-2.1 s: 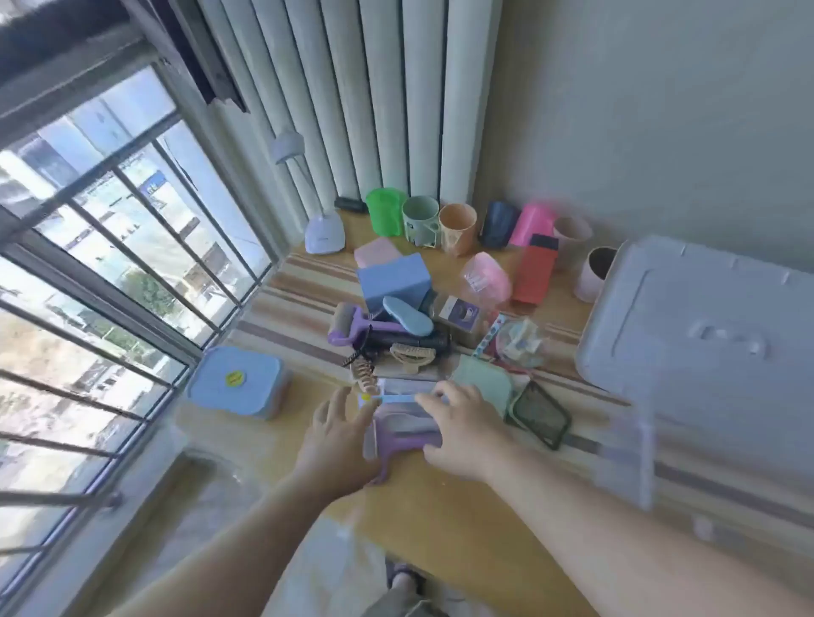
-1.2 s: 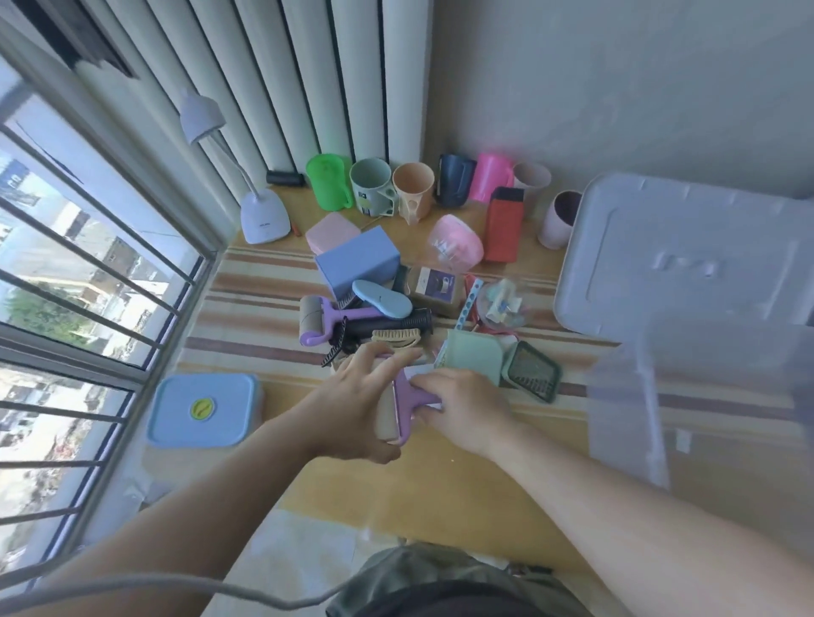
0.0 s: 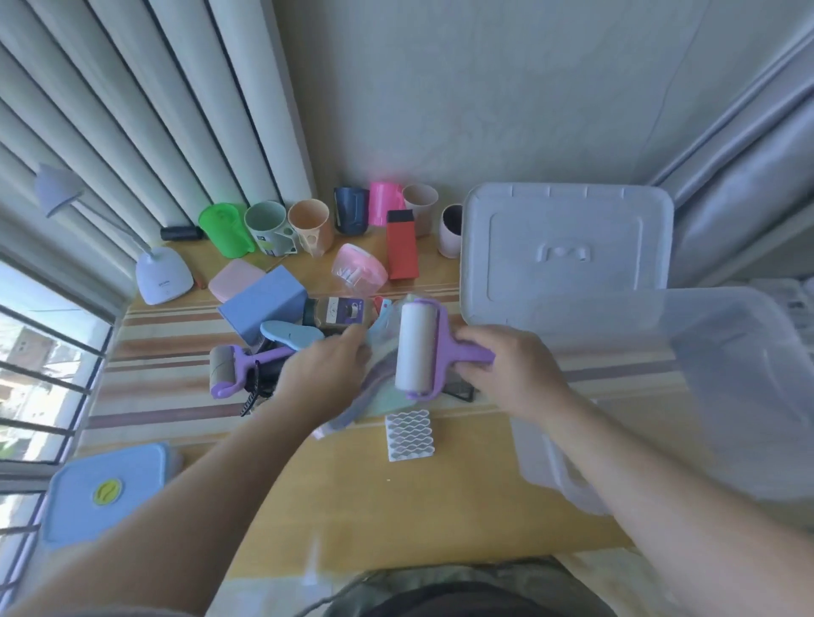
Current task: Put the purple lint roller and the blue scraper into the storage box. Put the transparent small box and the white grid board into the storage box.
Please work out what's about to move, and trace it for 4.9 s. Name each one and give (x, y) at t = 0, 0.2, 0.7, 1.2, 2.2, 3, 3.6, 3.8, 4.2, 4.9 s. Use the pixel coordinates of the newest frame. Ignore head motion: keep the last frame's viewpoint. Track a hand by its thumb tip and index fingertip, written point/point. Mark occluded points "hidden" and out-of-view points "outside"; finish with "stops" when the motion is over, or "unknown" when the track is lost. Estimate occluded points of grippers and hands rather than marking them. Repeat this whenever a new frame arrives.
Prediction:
purple lint roller with white roll: (430, 349) (541, 329) (615, 436) (576, 439) stops
clear blue-edged pouch of wavy scrapers: (366, 379) (455, 349) (607, 371) (576, 412) (563, 379) (565, 365) (570, 379) stops
small clear rectangular box: (327, 412) (327, 412) (327, 412) (327, 412) (327, 412) (327, 412) (327, 412) (342, 413) (353, 445) (650, 374)
white grid board: (410, 434) (410, 434) (410, 434) (410, 434) (410, 434) (410, 434) (410, 434) (401, 432) (403, 445) (665, 387)
left hand: (378, 347)/(351, 353) (456, 310)/(444, 322) (626, 345)/(614, 351) (579, 403)/(597, 384) (583, 401)/(582, 391) (618, 396)/(625, 372) (333, 447)/(322, 389) (337, 451)/(333, 400) (348, 482)/(344, 408) (660, 413)/(635, 334)
right hand: (458, 370)/(452, 345) (561, 353)/(565, 335) (635, 437)/(638, 431) (631, 410)/(611, 388) (610, 394)/(616, 387) (603, 390)/(585, 351) (418, 441)/(403, 397) (412, 456)/(404, 411) (417, 468)/(408, 422) (676, 416)/(656, 360)

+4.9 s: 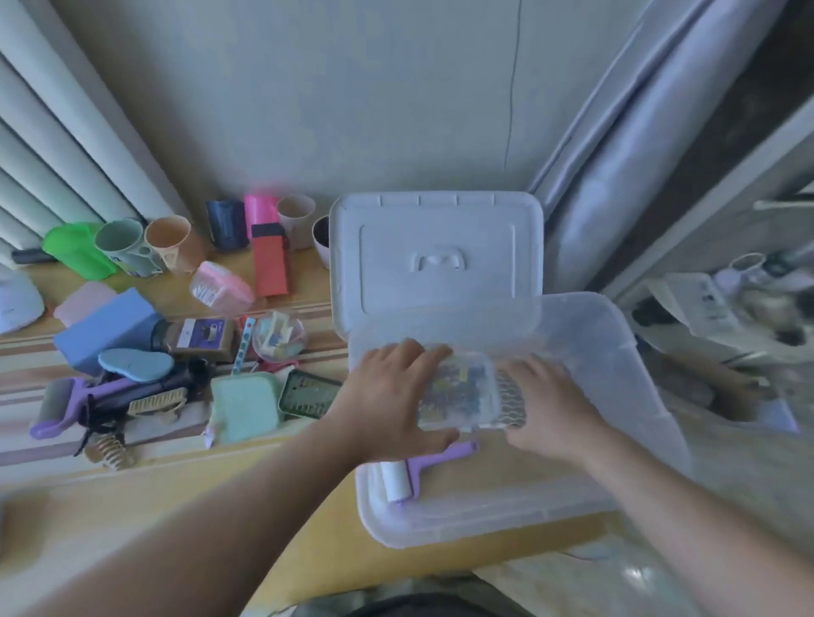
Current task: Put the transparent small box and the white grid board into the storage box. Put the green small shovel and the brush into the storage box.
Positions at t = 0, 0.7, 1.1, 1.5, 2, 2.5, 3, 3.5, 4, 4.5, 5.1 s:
small clear rectangular box: (455, 392) (489, 431) (516, 380) (491, 376) stops
white grid board: (509, 398) (511, 467) (507, 458) stops
light green small shovel: (246, 406) (246, 406) (246, 406) (246, 406) (246, 406) (246, 406) (244, 384) (360, 319) (440, 406) (450, 411) (515, 435)
dark green slotted brush: (309, 394) (309, 394) (309, 394) (309, 394) (309, 394) (309, 394) (273, 389) (456, 329) (473, 474) (490, 470) (484, 473)
left hand: (455, 434)/(443, 351) (480, 459)/(472, 403) (490, 421)/(484, 361) (450, 423)/(449, 378) (313, 338)/(306, 302) (249, 433)/(259, 363) (233, 428)/(240, 352) (370, 343)/(351, 275) (455, 452)/(458, 382) (470, 440)/(472, 354) (490, 445)/(496, 409)
right hand: (505, 430)/(495, 372) (504, 460)/(481, 387) (545, 397)/(528, 352) (509, 400)/(501, 355) (368, 331)/(360, 301) (303, 412)/(289, 361) (291, 385)/(264, 350) (455, 347)/(444, 318) (495, 467)/(486, 458) (504, 423)/(480, 393) (510, 403)/(508, 401)

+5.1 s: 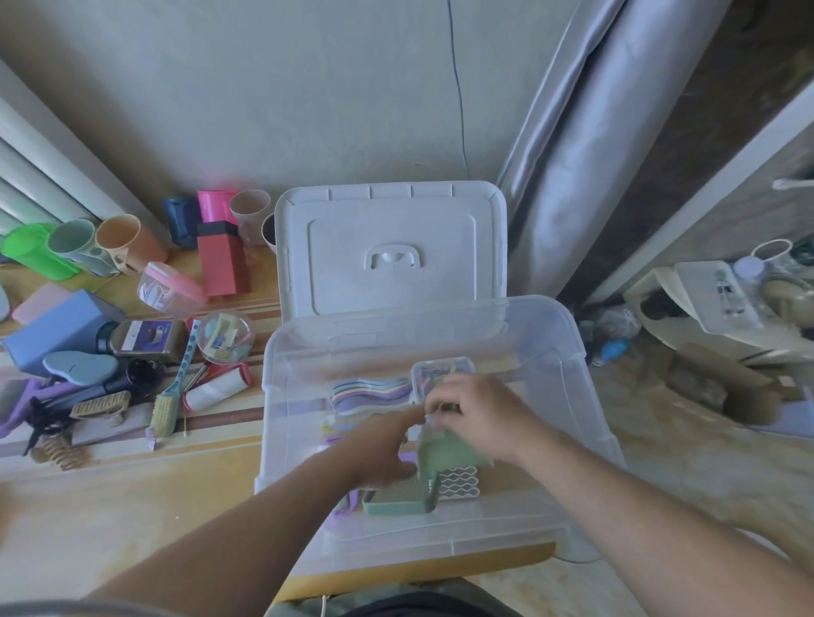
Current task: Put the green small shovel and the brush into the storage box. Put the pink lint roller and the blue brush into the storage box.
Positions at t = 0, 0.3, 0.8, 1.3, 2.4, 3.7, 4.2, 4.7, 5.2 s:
light green small shovel: (448, 452) (494, 441) (499, 438) (506, 425) stops
dark green slotted brush: (399, 495) (407, 492) (411, 475) (343, 496) hidden (342, 482) stops
pink lint roller: (215, 387) (215, 387) (215, 387) (215, 387) (196, 383) (223, 511) (136, 388) (393, 426) (401, 473)
blue long-handled dotted brush: (179, 374) (179, 374) (179, 374) (179, 374) (178, 372) (176, 453) (120, 347) (339, 353) (410, 428)
left hand: (415, 463)/(430, 422) (388, 484)/(391, 490) (396, 499)/(389, 493) (387, 473)/(395, 467) (172, 420)/(159, 404) (157, 517)/(161, 487) (118, 407)/(115, 370) (297, 427)/(310, 370) (360, 460)/(379, 429)
right hand: (435, 419)/(432, 417) (500, 390)/(498, 399) (515, 401)/(489, 382) (410, 452)/(398, 399) (219, 404)/(211, 381) (205, 491)/(220, 472) (142, 360)/(149, 368) (399, 395)/(405, 401) (439, 462)/(448, 447)

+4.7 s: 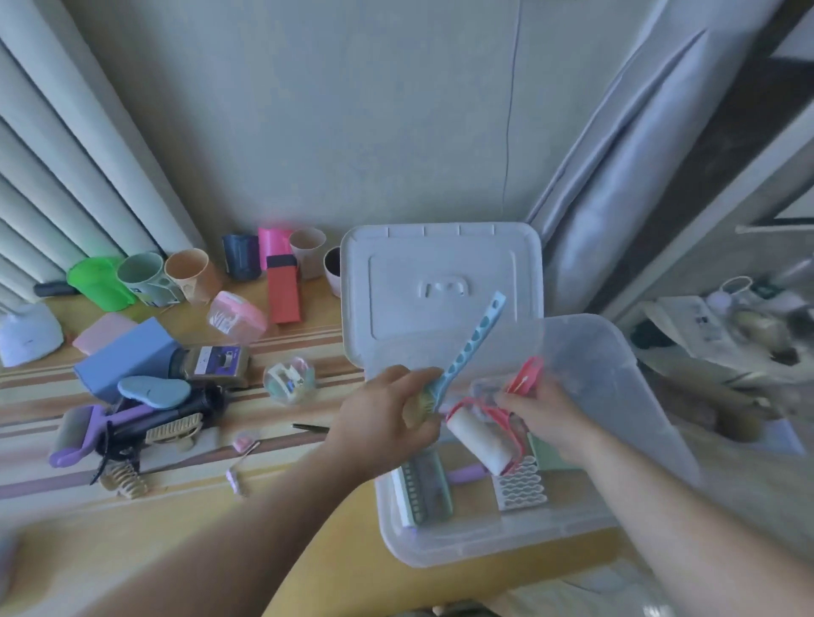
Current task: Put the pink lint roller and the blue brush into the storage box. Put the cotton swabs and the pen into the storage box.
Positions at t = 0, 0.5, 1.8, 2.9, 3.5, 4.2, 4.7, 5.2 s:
pink lint roller: (490, 426) (478, 478) (496, 479) stops
blue long-handled dotted brush: (463, 355) (487, 435) (456, 435) stops
cotton swabs: (273, 512) (273, 512) (273, 512) (273, 512) (273, 512) (273, 512) (252, 526) (220, 454)
small pink hair clips: (239, 462) (239, 462) (239, 462) (236, 491) (231, 506) (239, 505) (209, 498) (215, 468)
black pen: (312, 427) (312, 427) (312, 427) (293, 454) (280, 462) (297, 447) stops
left hand: (435, 419)/(436, 371) (452, 464)/(461, 437) (434, 408)/(444, 378) (241, 495)/(248, 443) (219, 505)/(222, 484) (212, 501)/(221, 496) (182, 505)/(191, 504) (208, 474)/(213, 474)
right hand: (493, 398)/(496, 404) (523, 463)/(526, 450) (469, 413)/(463, 399) (321, 450)/(307, 442) (306, 462)/(284, 453) (318, 501)/(307, 506) (282, 501)/(266, 505) (246, 460)/(242, 463)

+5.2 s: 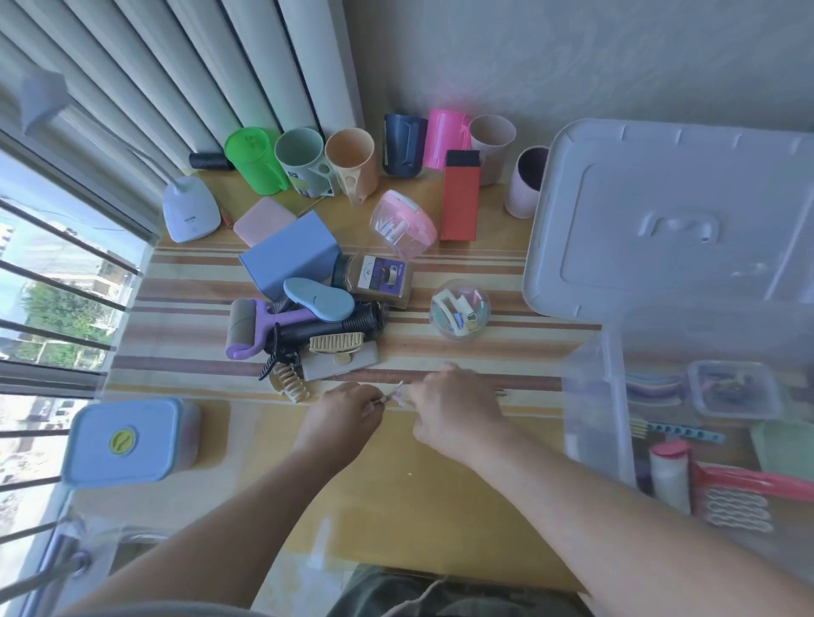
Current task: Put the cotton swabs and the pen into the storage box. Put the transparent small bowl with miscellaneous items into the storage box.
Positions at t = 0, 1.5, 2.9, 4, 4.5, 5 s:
cotton swabs: (404, 396) hidden (785, 436) hidden hidden hidden
small pink hair clips: (382, 398) (812, 458) (799, 460) (799, 460) hidden hidden
black pen: (463, 392) (463, 392) (448, 399) (651, 520) stops
round clear bowl of small items: (459, 309) (459, 309) (463, 310) (684, 355) (742, 430) (749, 393)
left hand: (377, 405)/(381, 405) outside/(812, 450) (436, 346)/(466, 282) (709, 425)/(750, 296) (770, 496)/(781, 369) (769, 460)/(750, 416)
right hand: (429, 407)/(429, 412) outside (479, 401)/(476, 395) (711, 504)/(691, 483) (785, 501)/(804, 386) (782, 440)/outside

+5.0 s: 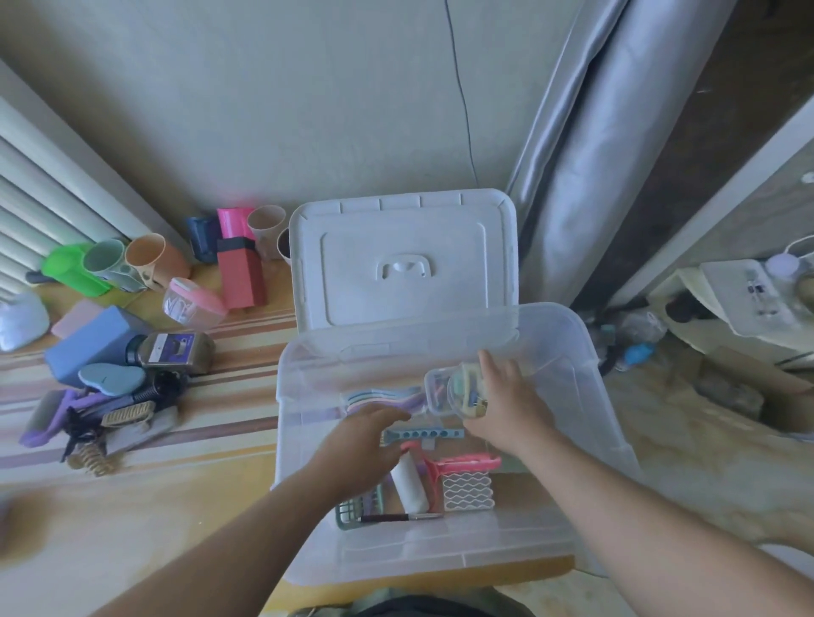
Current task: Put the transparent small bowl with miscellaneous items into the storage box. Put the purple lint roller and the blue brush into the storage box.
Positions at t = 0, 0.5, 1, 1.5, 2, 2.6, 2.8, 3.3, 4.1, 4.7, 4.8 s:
purple lint roller with grey roll: (51, 416) (51, 416) (51, 416) (47, 409) (5, 423) (166, 377) (247, 367) (389, 445) (389, 416) (351, 419) (351, 419)
light blue oval brush: (112, 378) (112, 378) (112, 378) (97, 375) (98, 379) (277, 357) (428, 405) (460, 481) (446, 498) stops
left hand: (411, 441)/(410, 408) (296, 381)/(310, 362) (97, 450)/(110, 428) (66, 425)/(54, 394) (23, 445)/outside (184, 413)/(165, 389) (273, 398)/(249, 376) (380, 459)/(375, 442) (360, 448)/(379, 417) (340, 473)/(344, 440) (344, 459)/(347, 424)
right hand: (466, 423)/(482, 350) (359, 395)/(355, 357) (163, 401)/(159, 375) (96, 398)/(113, 363) (111, 380)/(109, 372) (290, 396)/(284, 339) (435, 446)/(430, 385) (481, 517)/(466, 455) (400, 443)/(417, 451) (389, 443)/(380, 404) (402, 439)/(390, 389)

